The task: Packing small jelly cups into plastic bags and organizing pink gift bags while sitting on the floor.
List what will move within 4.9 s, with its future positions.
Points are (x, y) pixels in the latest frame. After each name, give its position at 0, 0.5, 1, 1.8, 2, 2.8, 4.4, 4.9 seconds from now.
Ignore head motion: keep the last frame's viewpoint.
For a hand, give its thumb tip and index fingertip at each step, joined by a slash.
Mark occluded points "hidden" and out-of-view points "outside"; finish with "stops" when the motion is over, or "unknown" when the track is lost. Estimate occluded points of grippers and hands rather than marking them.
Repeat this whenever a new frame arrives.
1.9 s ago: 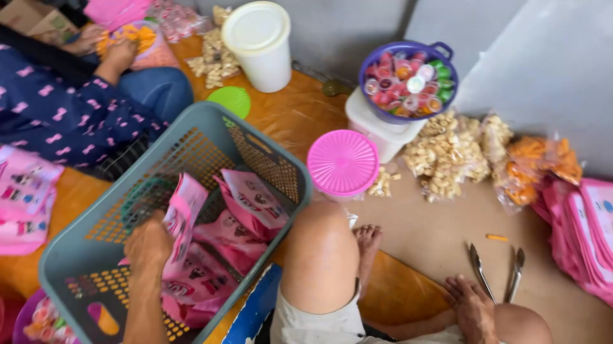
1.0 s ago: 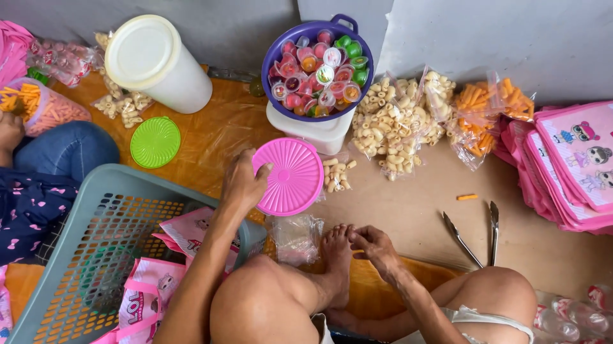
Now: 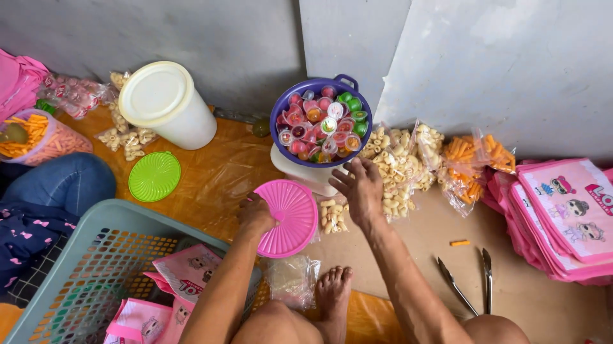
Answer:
purple bowl of jelly cups: (321, 122) (332, 146) (396, 288) (395, 305) stops
clear snack jar with pink lid: (283, 219) (283, 218) (283, 219) (294, 225) (276, 215) (275, 214) stops
left hand: (278, 222)/(249, 196) (278, 225)/(248, 196) (279, 222)/(246, 194) (268, 208)/(264, 205) (245, 197)/(243, 197) (245, 197)/(240, 195) stops
right hand: (357, 157)/(358, 159) (349, 182)/(354, 169) (415, 328)/(420, 316) outside/(450, 323) (383, 281)/(381, 263) (364, 231)/(362, 227) (476, 299)/(476, 303) (309, 240)/(329, 240)

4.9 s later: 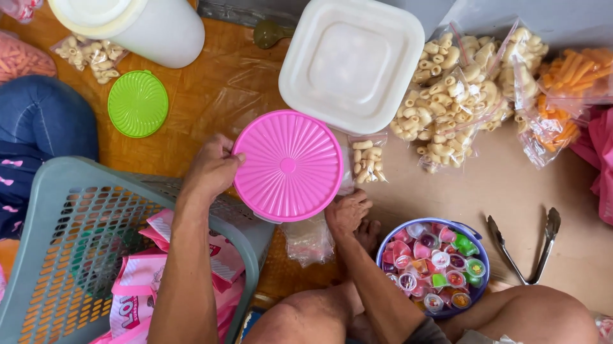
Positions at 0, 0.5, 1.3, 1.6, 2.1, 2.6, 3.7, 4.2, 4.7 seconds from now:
clear snack jar with pink lid: (287, 167) (291, 170) (312, 185) (334, 206) (399, 29) (360, 22) stops
metal tongs: (526, 248) (526, 248) (526, 248) (526, 248) (526, 248) (526, 248) (526, 248) (513, 239) (499, 250)
small stack of clear zip bags: (346, 177) (353, 190) (416, 246) (472, 293) (485, 331) (448, 336) hidden (411, 277) (411, 277)
left hand: (241, 156)/(237, 152) (242, 159)/(238, 153) (274, 167)/(270, 159) (300, 176)/(296, 179) (300, 44)/(298, 50) (332, 117)/(287, 102) outside/(496, 272) outside/(578, 308) (395, 220)/(384, 186)
right hand: (330, 195)/(354, 195) (357, 201)/(361, 200) (416, 253)/(414, 243) (469, 297)/(474, 284) (472, 319)/(488, 297) (425, 304)/(442, 291) (491, 258)/(488, 265) (514, 274)/(518, 263) (495, 273)/(494, 263)

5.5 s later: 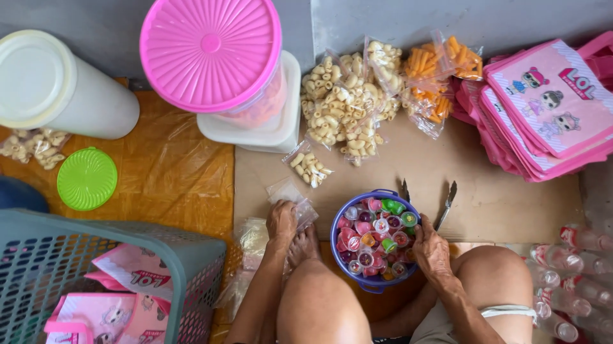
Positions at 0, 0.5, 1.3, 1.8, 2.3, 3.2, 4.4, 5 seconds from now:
clear zip bag for jelly cups: hidden hidden (252, 226) outside (390, 334) (370, 299) (346, 267) (351, 272)
green jelly cup: hidden hidden hidden hidden hidden hidden (400, 275) (375, 272)
left hand: (295, 209)/(294, 210) (284, 211)/(285, 208) (236, 218)/(245, 215) (359, 333)/(368, 303) (390, 333)/(377, 317) (380, 300)/(382, 294) (371, 269)/(356, 264) (378, 273)/(366, 265)
right hand: (417, 226)/(420, 217) (419, 226)/(422, 216) (403, 240)/(407, 216) (387, 317)/(387, 304) (398, 342)/(397, 311) (390, 293)/(400, 297) (394, 282)/(398, 262) (376, 277)/(375, 264)

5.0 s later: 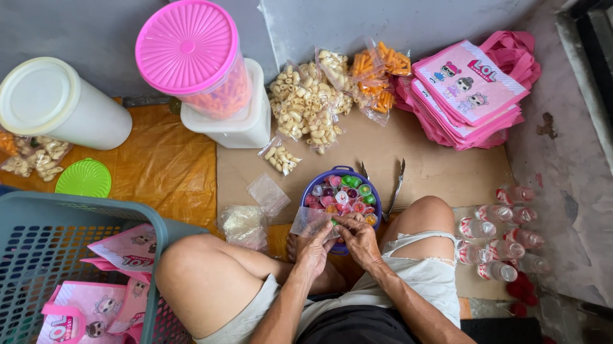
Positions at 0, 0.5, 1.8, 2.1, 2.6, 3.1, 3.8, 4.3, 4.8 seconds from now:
green jelly cup: (334, 224) (318, 223) (325, 231) (326, 231) (324, 228) (324, 226) (301, 225) (309, 226) (296, 229)
green jelly cup: (364, 190) (363, 193) (321, 221) (322, 220) (319, 215) (319, 211) (308, 214) (308, 216) (297, 221)
left hand: (334, 220)/(326, 218) (329, 219)/(317, 215) (327, 219)/(323, 216) (327, 219)/(326, 218) (322, 214)/(317, 211) (323, 216)/(315, 208) (321, 217)/(315, 213) (328, 220)/(313, 211) (317, 215)/(304, 215)
right hand: (336, 228)/(333, 217) (366, 192)/(360, 188) (330, 229)/(331, 224) (330, 233)/(332, 225) (334, 231)/(328, 228) (335, 234)/(327, 242) (335, 236)/(323, 238) (363, 211)/(369, 206) (356, 228)/(357, 215)

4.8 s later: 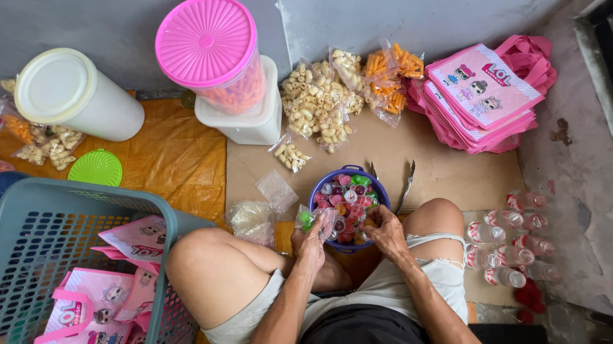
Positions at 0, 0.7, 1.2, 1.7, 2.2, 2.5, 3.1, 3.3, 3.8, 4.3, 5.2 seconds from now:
clear zip bag for jelly cups: (316, 222) (323, 222) (321, 222) (311, 217) (312, 215) (312, 214) (315, 216) (317, 215) (320, 216) (326, 217) (338, 227)
green jelly cup: (304, 226) (314, 225) (311, 225) (302, 222) (302, 222) (305, 220) (308, 221) (311, 222) (309, 220) (313, 219) (343, 237)
green jelly cup: (306, 218) (312, 216) (308, 217) (298, 215) (297, 214) (298, 212) (301, 214) (304, 213) (306, 213) (314, 212) (332, 240)
orange jelly cup: (370, 223) (340, 223) (329, 221) (311, 212) (311, 210) (315, 211) (317, 213) (319, 212) (325, 211) (328, 210) (332, 227)
orange jelly cup: hidden hidden hidden hidden hidden (358, 214) (341, 213) (338, 214) (330, 219) (331, 221) (344, 225)
left hand: (325, 213)/(312, 213) (332, 215)/(315, 212) (336, 214)/(320, 211) (321, 207)/(308, 208) (321, 210)/(309, 209) (328, 213)/(312, 206) (331, 214)/(313, 209) (335, 215)/(314, 209) (328, 214)/(316, 209) (328, 214)/(318, 208) (332, 212)/(333, 216)
right hand: (364, 228)/(366, 214) (339, 228)/(344, 212) (351, 219)/(346, 211) (368, 218)/(368, 212) (336, 213)/(338, 207) (350, 211)/(350, 202) (340, 218)/(341, 204) (339, 220)/(341, 206) (332, 218)/(330, 213) (339, 220)/(335, 220) (352, 212)/(356, 204)

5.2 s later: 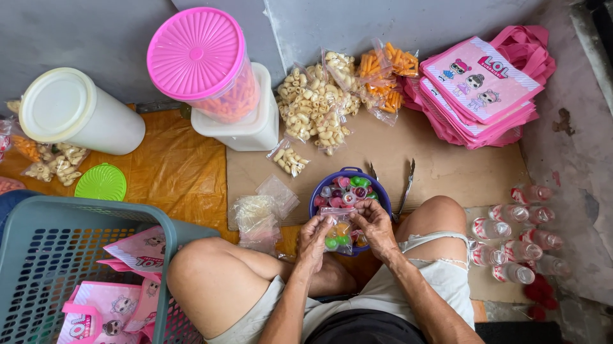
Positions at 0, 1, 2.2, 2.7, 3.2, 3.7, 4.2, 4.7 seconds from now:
clear zip bag for jelly cups: (337, 230) (339, 232) (341, 231) (347, 231) (351, 228) (391, 217) (509, 157) (509, 157)
green jelly cup: (343, 241) (344, 243) (342, 243) (350, 243) (355, 241) (396, 230) (506, 148) (506, 148)
green jelly cup: (331, 244) (333, 246) (334, 246) (339, 246) (347, 242) (386, 232) (500, 147) (500, 147)
orange jelly cup: (331, 231) (333, 233) (337, 234) (341, 236) (346, 233) (383, 219) (507, 161) (507, 161)
orange jelly cup: (343, 228) (343, 232) (350, 235) (353, 234) (357, 230) (394, 216) (514, 161) (514, 161)
left hand: (331, 215)/(331, 220) (332, 217)/(334, 225) (332, 219)/(333, 222) (337, 222)/(337, 222) (337, 219)/(336, 222) (332, 217)/(330, 224) (291, 210)/(294, 212) (300, 207)/(296, 196)
right hand: (351, 215)/(354, 207) (347, 215)/(353, 207) (349, 220)/(357, 211) (355, 218)/(363, 209) (364, 210)/(367, 207) (400, 207)/(401, 208) (477, 199)/(478, 196) (449, 199)/(452, 195)

